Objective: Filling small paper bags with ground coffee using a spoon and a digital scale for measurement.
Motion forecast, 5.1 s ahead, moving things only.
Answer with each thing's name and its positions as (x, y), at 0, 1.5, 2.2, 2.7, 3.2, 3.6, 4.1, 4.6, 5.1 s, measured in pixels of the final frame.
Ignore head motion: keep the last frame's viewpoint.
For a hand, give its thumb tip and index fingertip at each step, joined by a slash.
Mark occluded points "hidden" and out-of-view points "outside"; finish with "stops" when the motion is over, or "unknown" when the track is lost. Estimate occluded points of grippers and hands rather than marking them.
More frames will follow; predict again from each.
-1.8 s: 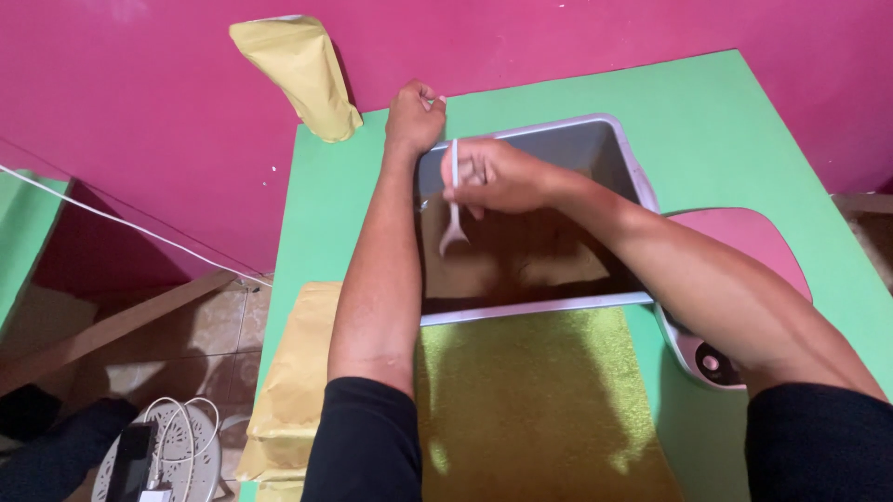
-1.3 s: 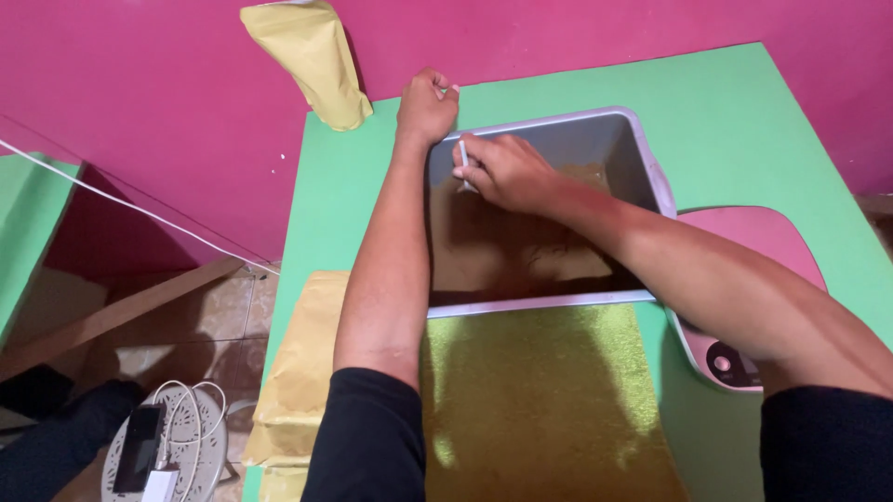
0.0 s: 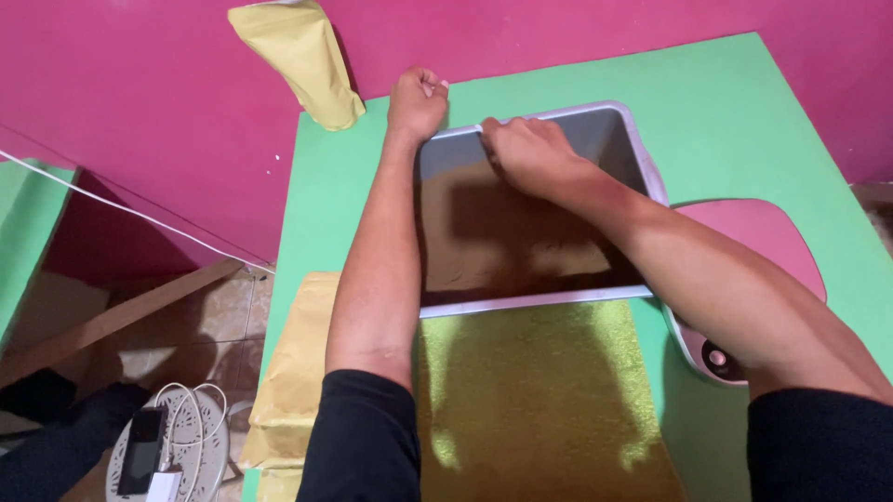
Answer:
white plastic spoon: (483, 134) (474, 156) (486, 171) (496, 176) (528, 151) (508, 138) (483, 138) (468, 153) (454, 161)
left hand: (442, 80)/(438, 84) (442, 82)/(438, 85) (443, 82)/(439, 85) (434, 81)/(440, 85) (436, 79)/(439, 89) (432, 86)/(441, 87) (438, 88)/(432, 75) (433, 81)/(427, 68) (423, 84)/(429, 71)
right hand: (503, 153)/(501, 150) (487, 172)/(482, 169) (476, 165)/(475, 166) (489, 163)/(490, 169) (522, 134)/(518, 127) (496, 123)/(500, 124) (476, 130)/(482, 132) (461, 154)/(465, 153) (448, 163)/(455, 163)

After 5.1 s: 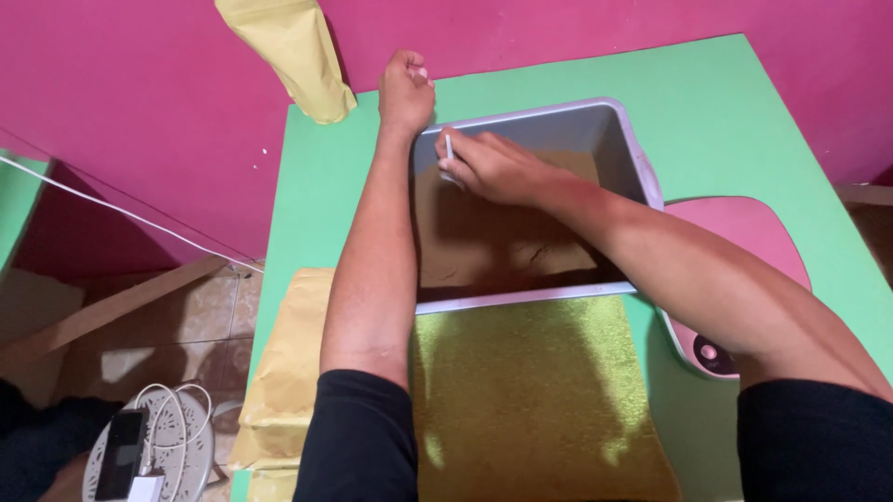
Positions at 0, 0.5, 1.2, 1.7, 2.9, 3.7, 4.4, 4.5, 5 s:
white plastic spoon: (451, 158) (455, 148) (442, 164) (436, 157) (423, 172) (439, 170) (445, 150) (439, 146) (425, 168)
left hand: (417, 80)/(423, 67) (430, 61)/(418, 77) (424, 71)/(423, 71) (430, 54)/(412, 85) (430, 64)/(416, 82) (432, 65)/(417, 83) (432, 63)/(417, 81) (428, 59)/(415, 81) (421, 49)/(421, 82)
right hand: (445, 160)/(451, 160) (447, 139)/(455, 151) (443, 147)/(442, 151) (443, 146)/(439, 153) (455, 169)/(431, 172) (462, 168)/(456, 170) (443, 142)/(442, 141) (435, 140)/(437, 139) (421, 156)/(427, 165)

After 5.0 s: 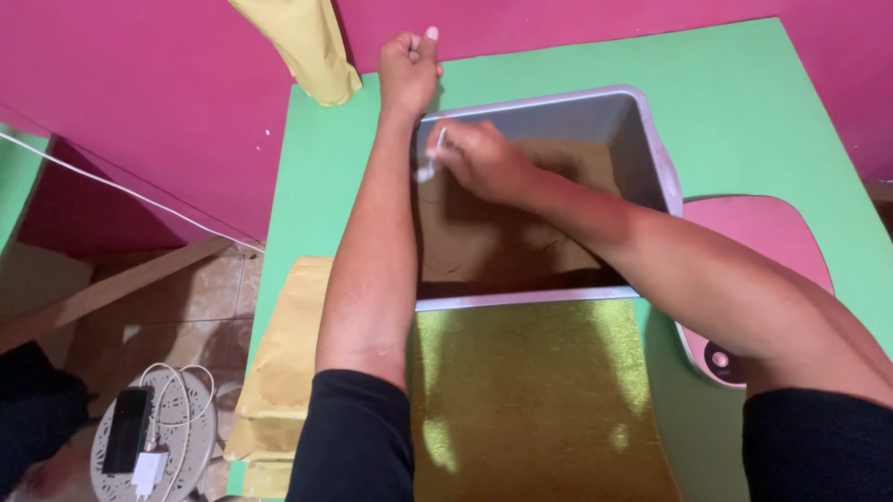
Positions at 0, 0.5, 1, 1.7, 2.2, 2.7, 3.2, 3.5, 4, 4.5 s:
white plastic spoon: (433, 159) (440, 147) (448, 142) (458, 149) (439, 156) (435, 157) (429, 177) (426, 173) (430, 194) (443, 149)
left hand: (432, 30)/(431, 64) (425, 36)/(429, 62) (444, 49)/(427, 64) (447, 61)/(430, 60) (429, 57)/(433, 55) (417, 70)/(431, 49) (416, 65)/(429, 47) stops
right hand: (429, 147)/(435, 157) (431, 135)/(438, 145) (440, 134)/(455, 143) (449, 139)/(461, 146) (432, 144)/(438, 157) (435, 149)/(432, 159) (426, 173)/(428, 188) (420, 166)/(424, 180) (425, 184)/(424, 187) (437, 140)/(437, 142)

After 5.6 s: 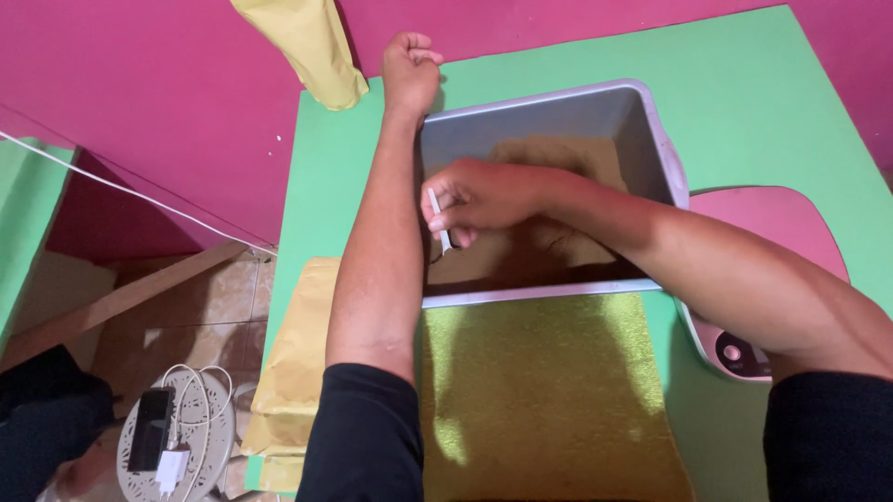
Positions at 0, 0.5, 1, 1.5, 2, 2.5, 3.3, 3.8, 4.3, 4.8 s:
white plastic spoon: (440, 222) (471, 184) (474, 124) (478, 131) (497, 138) (468, 136) (469, 135) (464, 185) (451, 201) (490, 151)
right hand: (429, 227)/(440, 230) (478, 181)/(462, 175) (498, 150)/(483, 140) (493, 141)/(477, 133) (487, 125)/(477, 107) (461, 129)/(464, 121) (467, 148)/(473, 136) (438, 178)/(454, 171) (435, 171)/(431, 170) (476, 122)/(464, 118)

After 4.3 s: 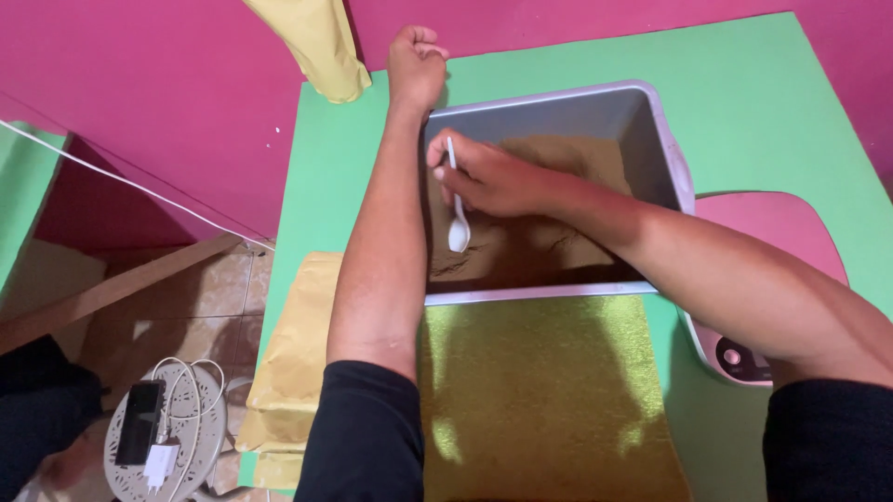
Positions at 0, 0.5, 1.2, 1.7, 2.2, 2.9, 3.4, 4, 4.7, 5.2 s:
white plastic spoon: (456, 199) (497, 151) (492, 166) (519, 135) (510, 131) (482, 103) (477, 104) (478, 108) (539, 115) (540, 170)
left hand: (426, 59)/(436, 40) (427, 58)/(437, 39) (427, 58)/(438, 39) (427, 59)/(438, 39) (427, 56)/(438, 39) (427, 57)/(439, 39) (428, 58)/(439, 39) (426, 58)/(438, 40) (433, 62)/(446, 54) (438, 63)/(451, 55)
right hand: (441, 169)/(437, 168) (484, 121)/(471, 117) (467, 134)/(463, 133) (496, 97)/(498, 99) (502, 98)/(501, 103) (486, 109)/(487, 105) (488, 118)/(488, 107) (491, 119)/(485, 108) (509, 97)/(526, 113) (522, 144)/(538, 177)

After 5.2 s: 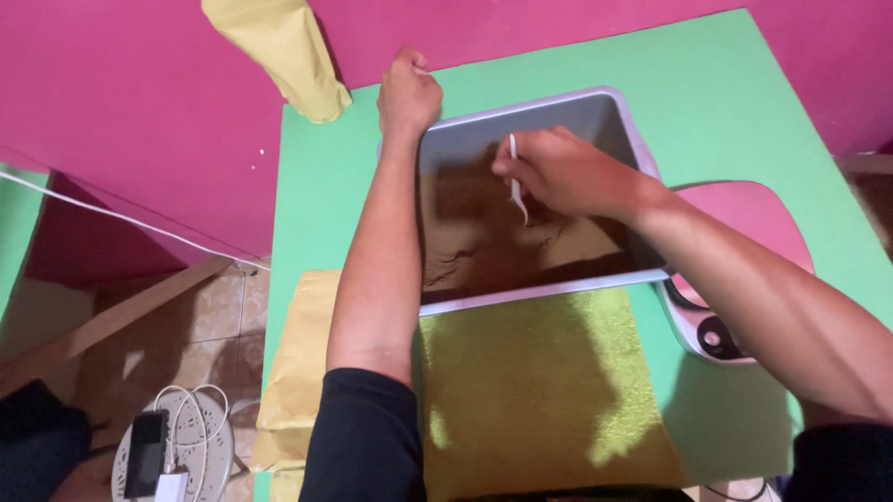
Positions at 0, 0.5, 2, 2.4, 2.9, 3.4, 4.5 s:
white plastic spoon: (516, 180) (487, 185) (448, 218) (438, 215) (456, 161) (463, 216) (518, 128)
left hand: (413, 80)/(424, 72) (414, 84)/(426, 74) (409, 79)/(416, 65) (406, 81)/(414, 65) (408, 82)/(416, 66) (526, 70)/(535, 80) (424, 73)/(438, 77)
right hand: (497, 157)/(515, 186) (475, 154)/(495, 175) (433, 220)/(441, 218) (422, 222)/(432, 218) (447, 163)/(455, 166) (479, 210)/(472, 211) (528, 139)/(535, 144)

